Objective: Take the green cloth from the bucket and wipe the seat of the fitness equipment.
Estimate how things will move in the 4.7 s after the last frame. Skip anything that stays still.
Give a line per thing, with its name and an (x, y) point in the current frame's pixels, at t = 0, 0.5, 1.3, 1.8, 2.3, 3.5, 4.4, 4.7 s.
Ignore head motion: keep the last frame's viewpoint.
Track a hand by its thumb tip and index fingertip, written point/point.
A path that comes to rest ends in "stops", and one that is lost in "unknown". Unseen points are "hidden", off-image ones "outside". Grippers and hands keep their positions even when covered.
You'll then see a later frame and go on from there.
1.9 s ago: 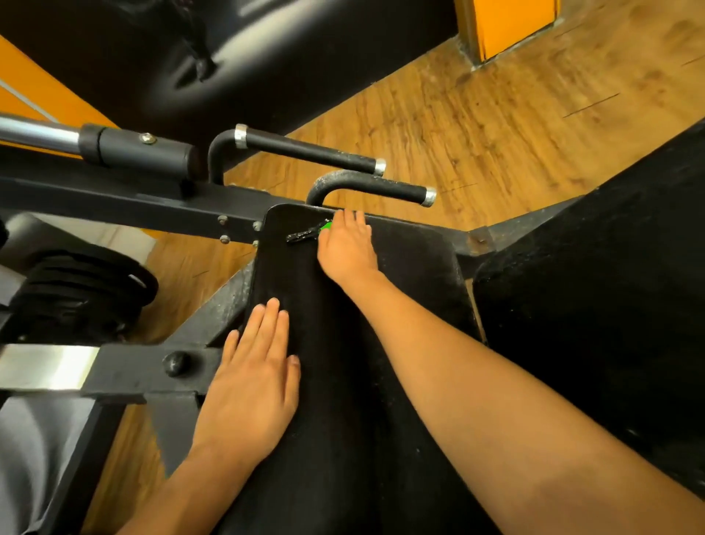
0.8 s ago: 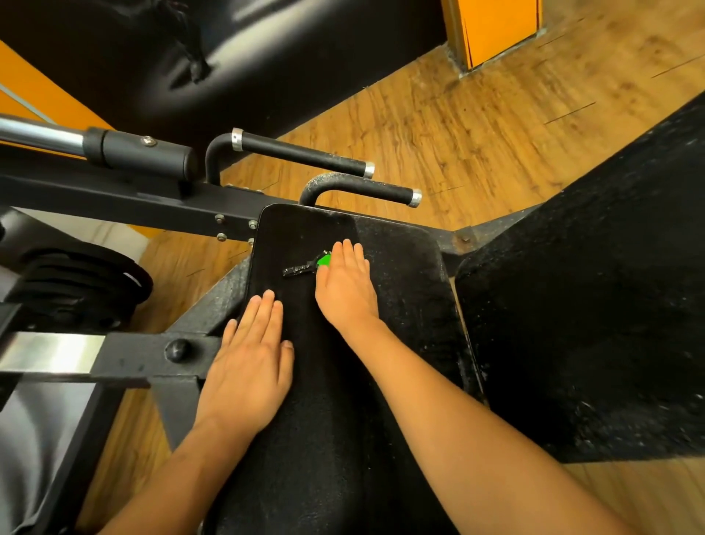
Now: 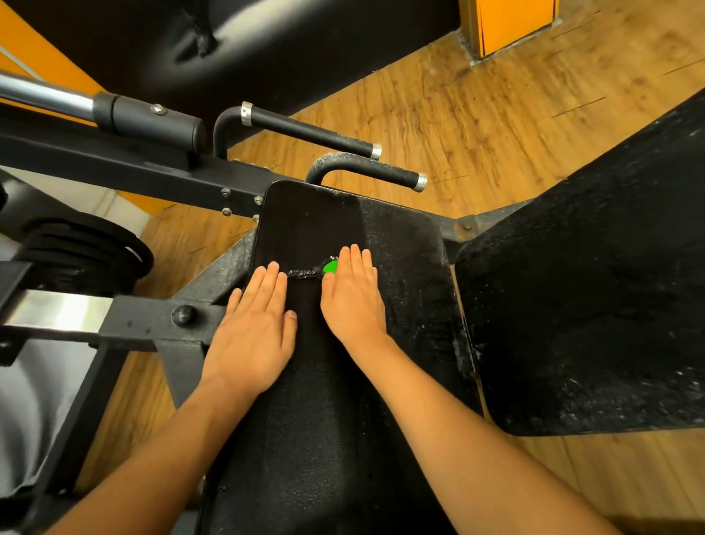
green cloth with dark trim: (331, 267) (330, 294) (332, 320) (331, 305) (328, 316) (323, 398) (324, 452) (329, 407)
right hand: (333, 271)/(351, 243) (334, 296)/(348, 266) (335, 324)/(352, 289) (330, 312)/(351, 278) (322, 318)/(341, 282) (315, 397)/(339, 350) (320, 461)/(342, 396) (326, 406)/(341, 356)

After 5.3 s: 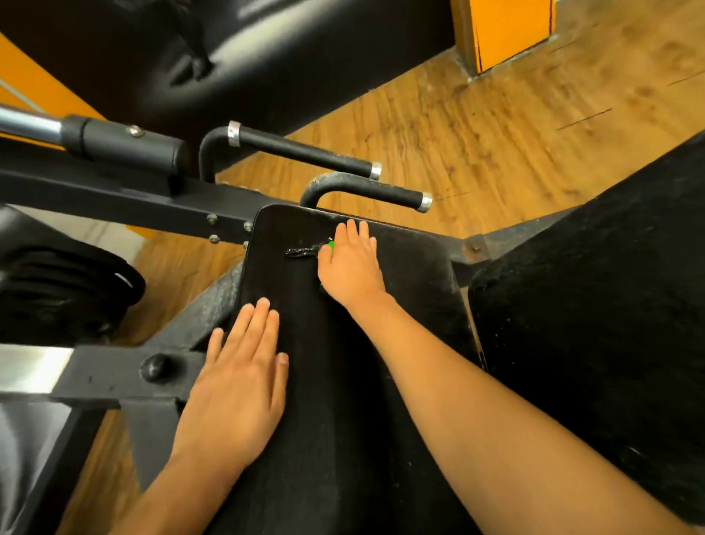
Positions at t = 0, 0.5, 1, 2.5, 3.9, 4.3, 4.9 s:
green cloth with dark trim: (329, 245) (334, 215) (327, 264) (338, 289) (340, 314) (343, 333) (340, 394)
right hand: (328, 243)/(344, 222) (332, 215)/(347, 203) (327, 265)/(344, 236) (337, 287)/(352, 256) (338, 315)/(356, 280) (340, 331)/(356, 294) (337, 398)/(355, 347)

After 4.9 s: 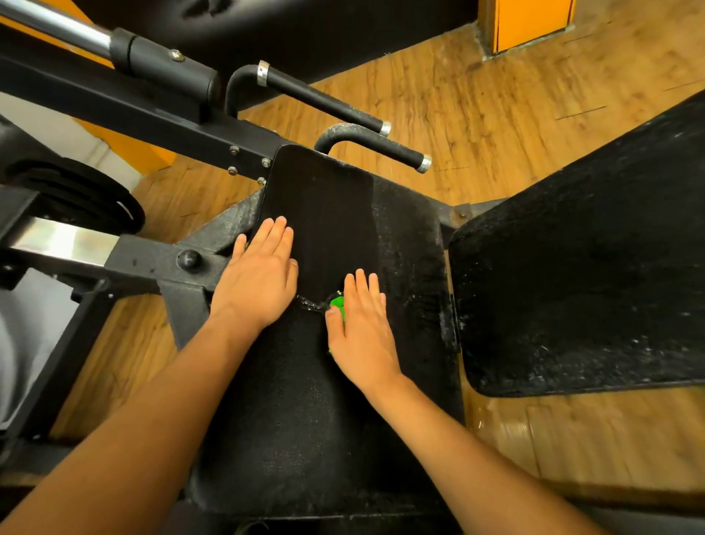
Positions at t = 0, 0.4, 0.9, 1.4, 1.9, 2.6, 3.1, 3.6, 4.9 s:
green cloth with dark trim: (337, 302) (339, 284) (330, 353) (333, 364) (331, 387) (348, 205) (354, 171) (349, 218) (349, 203)
right hand: (335, 303)/(352, 269) (338, 283)/(354, 254) (327, 355)/(347, 314) (329, 367)/(350, 325) (331, 388)/(348, 343) (349, 204)/(363, 188) (355, 170)/(364, 164) (348, 217)/(359, 195) (348, 201)/(360, 186)

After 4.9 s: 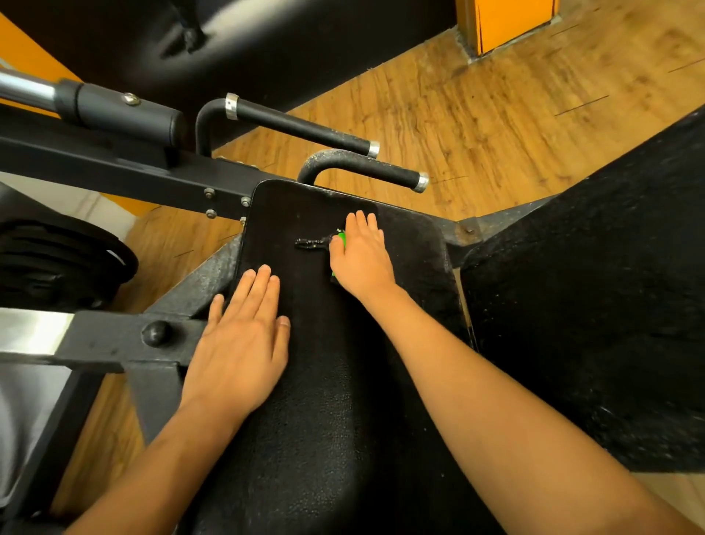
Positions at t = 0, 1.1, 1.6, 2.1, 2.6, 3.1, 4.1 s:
green cloth with dark trim: (342, 236) (343, 254) (350, 268) (350, 303) (349, 277) (351, 317) (355, 344)
right hand: (339, 235)/(352, 215) (316, 246)/(360, 226) (334, 264)/(362, 233) (340, 293)/(364, 259) (345, 276)/(365, 247) (339, 310)/(358, 277) (343, 339)/(362, 303)

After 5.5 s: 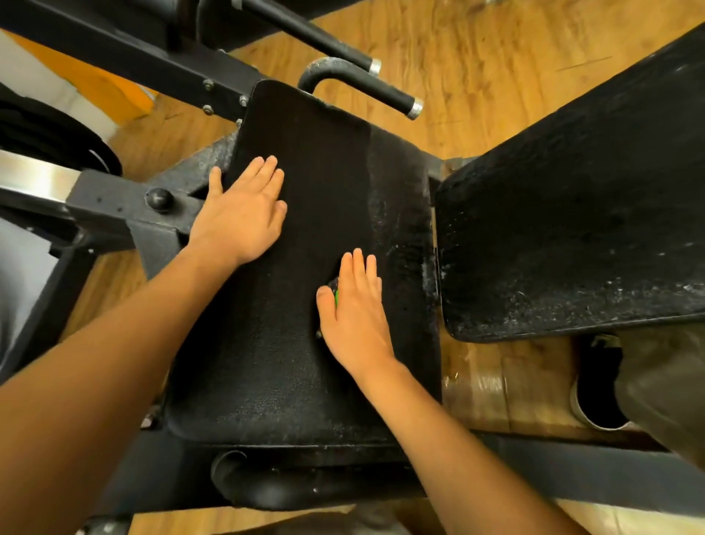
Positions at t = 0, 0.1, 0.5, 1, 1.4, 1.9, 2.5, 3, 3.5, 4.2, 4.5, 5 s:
green cloth with dark trim: (335, 295) (334, 313) (334, 308) (316, 361) (318, 330) (333, 177) (336, 150) (344, 186) (340, 155) (350, 175) (343, 174) (354, 175)
right hand: (327, 284)/(351, 250) (326, 300)/(350, 263) (325, 296)/(349, 264) (305, 347)/(329, 301) (309, 318)/(328, 278) (328, 166)/(344, 147) (345, 117)/(358, 105) (336, 174)/(352, 153) (347, 119)/(357, 116) (344, 163)/(358, 142) (349, 139)/(358, 140) (349, 168)/(366, 147)

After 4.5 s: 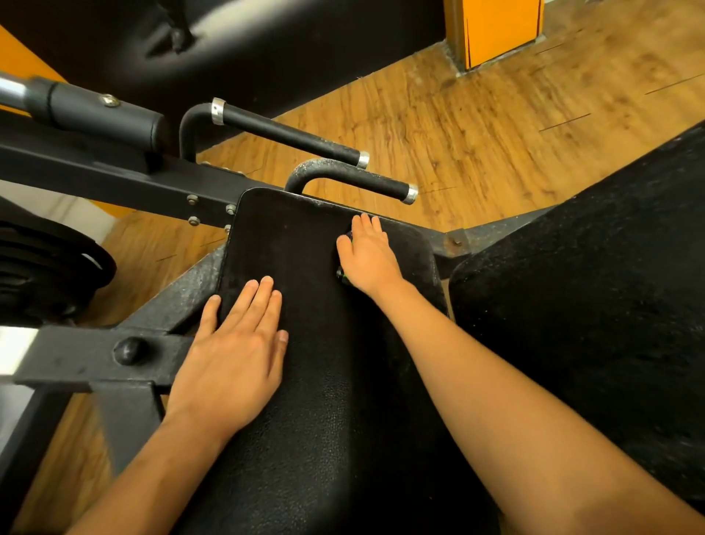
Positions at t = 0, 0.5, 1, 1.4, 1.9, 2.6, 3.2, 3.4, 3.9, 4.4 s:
green cloth with dark trim: (343, 271) (356, 276) (354, 265) (351, 275) (364, 325) (364, 298) (366, 324) (365, 312) (369, 400) (363, 353)
left hand: (279, 331)/(269, 296) (281, 330)/(271, 294) (283, 330)/(273, 291) (282, 330)/(273, 292) (283, 323)/(275, 285) stops
right hand: (346, 237)/(355, 233) (349, 271)/(365, 243) (350, 260)/(361, 238) (351, 244)/(360, 240) (354, 316)/(372, 281) (357, 296)/(373, 266) (359, 320)/(374, 287) (358, 310)/(375, 280) (358, 390)/(374, 342) (355, 348)/(371, 310)

